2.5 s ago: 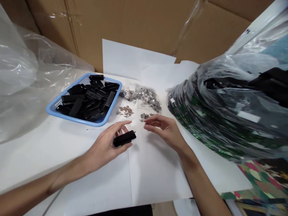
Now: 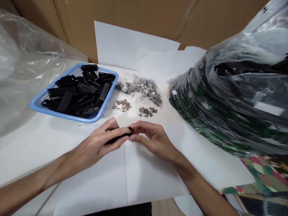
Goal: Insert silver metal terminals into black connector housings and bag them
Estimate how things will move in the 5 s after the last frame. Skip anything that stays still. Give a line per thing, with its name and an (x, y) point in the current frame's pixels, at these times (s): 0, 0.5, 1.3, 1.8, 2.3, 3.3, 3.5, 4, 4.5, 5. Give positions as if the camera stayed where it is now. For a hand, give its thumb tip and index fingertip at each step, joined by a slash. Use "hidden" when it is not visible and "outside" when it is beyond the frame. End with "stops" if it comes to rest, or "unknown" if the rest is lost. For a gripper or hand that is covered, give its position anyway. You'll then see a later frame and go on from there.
black connector housing: (120, 135) (120, 129) (121, 132) (156, 102) outside hidden hidden hidden hidden hidden
black connector housing: hidden hidden hidden hidden hidden (107, 129) (109, 130) (120, 141) (120, 144) (121, 140)
small white label: hidden hidden hidden hidden hidden (118, 138) (118, 140) (126, 143) (120, 144) (120, 140)
left hand: (123, 137)/(135, 129) (125, 120)/(126, 127) (128, 124)/(127, 131) (118, 116)/(117, 112) (67, 102)/(55, 102) (113, 127)/(110, 129) (115, 128)/(111, 133) (128, 131)/(123, 142) (126, 132)/(122, 147) (127, 130)/(132, 147)
right hand: (128, 138)/(127, 131) (138, 124)/(128, 121) (132, 129)/(129, 126) (171, 113)/(173, 102) outside (117, 140)/(119, 139) (123, 140)/(121, 144) (134, 145)/(123, 142) (126, 145)/(118, 142) (137, 128)/(132, 120)

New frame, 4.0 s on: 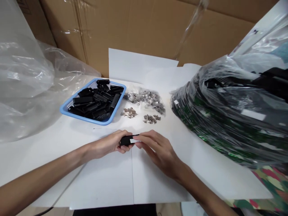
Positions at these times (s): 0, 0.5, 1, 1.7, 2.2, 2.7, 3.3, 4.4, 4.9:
black connector housing: (129, 140) (130, 142) (130, 140) (127, 133) (129, 137) (130, 137) (130, 140) (125, 143) (124, 136)
silver metal terminal: hidden hidden hidden (145, 127) (139, 133) (139, 134) hidden hidden hidden
left hand: (135, 132)/(131, 142) (134, 133)/(130, 146) (135, 131)/(139, 147) (136, 137)/(136, 131) (134, 141)/(137, 132) (133, 141)/(139, 130) (132, 144)/(140, 139) (132, 142)/(129, 130) (132, 143)/(134, 133)
right hand: (141, 143)/(132, 139) (134, 143)/(128, 139) (143, 130)/(139, 123) (148, 127)/(147, 126) (141, 134)/(140, 133) (140, 141)/(138, 129) (139, 142)/(140, 125) (134, 122)/(129, 118) (135, 123)/(131, 122)

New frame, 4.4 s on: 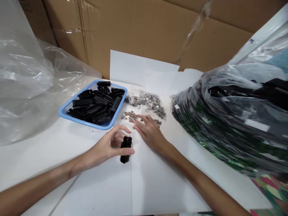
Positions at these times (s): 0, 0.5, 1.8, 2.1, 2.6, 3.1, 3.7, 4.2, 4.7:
black connector housing: (126, 149) (126, 142) (126, 141) (127, 141) (129, 140) (127, 139) (128, 143) stops
left hand: (134, 148)/(130, 135) (134, 149)/(135, 138) (132, 143)/(132, 138) (132, 144)/(131, 137) (131, 144)/(136, 131) (131, 147)/(139, 136) stops
right hand: (135, 126)/(129, 122) (135, 127)/(131, 126) (137, 136)/(136, 130) (135, 136)/(136, 126) (135, 142)/(131, 134) (137, 141)/(132, 137) (138, 142)/(133, 139) stops

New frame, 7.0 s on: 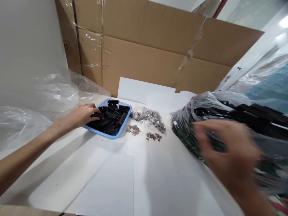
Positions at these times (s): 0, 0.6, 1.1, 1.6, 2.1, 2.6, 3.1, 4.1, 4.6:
black connector housing: hidden hidden (136, 139) (132, 155) (136, 154) (136, 154) (136, 153) (136, 152) (138, 150)
small white label: hidden (130, 157) (131, 161) (143, 147) (138, 153) (136, 153) (136, 153) (136, 152) hidden
silver metal terminal: hidden hidden hidden hidden hidden hidden hidden (151, 138) (145, 143)
left hand: (99, 117)/(99, 115) (98, 120)/(101, 114) (135, 138)/(137, 131) (134, 160)/(133, 155) (134, 157)/(134, 154) (133, 156)/(132, 154) (136, 158)/(138, 149) (136, 153)/(140, 148) (139, 145)/(143, 152)
right hand: (178, 141)/(176, 135) (129, 161)/(135, 160) (131, 160)/(132, 162) (142, 150)/(141, 147) (139, 155)/(135, 148) (136, 155)/(133, 149) (156, 139)/(153, 134) (153, 139)/(152, 140) (147, 145)/(146, 142)

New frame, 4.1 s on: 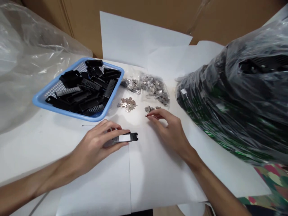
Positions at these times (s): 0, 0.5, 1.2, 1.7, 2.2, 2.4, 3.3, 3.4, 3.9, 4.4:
black connector housing: (125, 138) (127, 137) (124, 136) (124, 138) (124, 137) (124, 137) (117, 140) (118, 143) (116, 138) (120, 139)
silver metal terminal: (146, 116) (138, 126) (132, 127) hidden hidden hidden hidden hidden hidden hidden
silver metal terminal: hidden hidden hidden hidden hidden hidden hidden hidden (130, 117) (128, 132)
left hand: (125, 140)/(130, 132) (128, 131)/(136, 138) (127, 131)/(134, 142) (124, 146)/(138, 136) (125, 144)/(138, 138) (126, 143)/(137, 140) (122, 144)/(130, 134) (122, 151)/(129, 138) (122, 136)/(127, 130) (124, 142)/(129, 130)
right hand: (149, 117)/(148, 118) (141, 128)/(139, 124) (138, 136)/(131, 128) (136, 140)/(138, 117) (136, 139)/(138, 112) (136, 140)/(137, 115) (131, 126)/(124, 113) (129, 120)/(123, 110) (134, 119)/(127, 118) (129, 130)/(132, 134)

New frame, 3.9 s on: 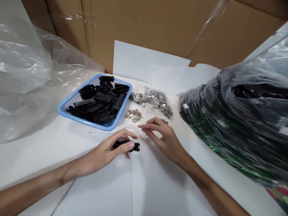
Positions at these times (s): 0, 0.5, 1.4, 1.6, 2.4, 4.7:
silver metal terminal: (140, 127) (138, 142) (137, 140) hidden hidden hidden
left hand: (133, 145)/(137, 139) (133, 151)/(138, 140) (133, 150)/(137, 139) (133, 150)/(139, 138) (134, 141)/(138, 141) (139, 126)/(137, 131)
right hand: (143, 129)/(137, 128) (139, 139)/(141, 143) (141, 138)/(135, 134) (140, 144)/(134, 136) (138, 145)/(135, 130) (128, 161)/(129, 164)

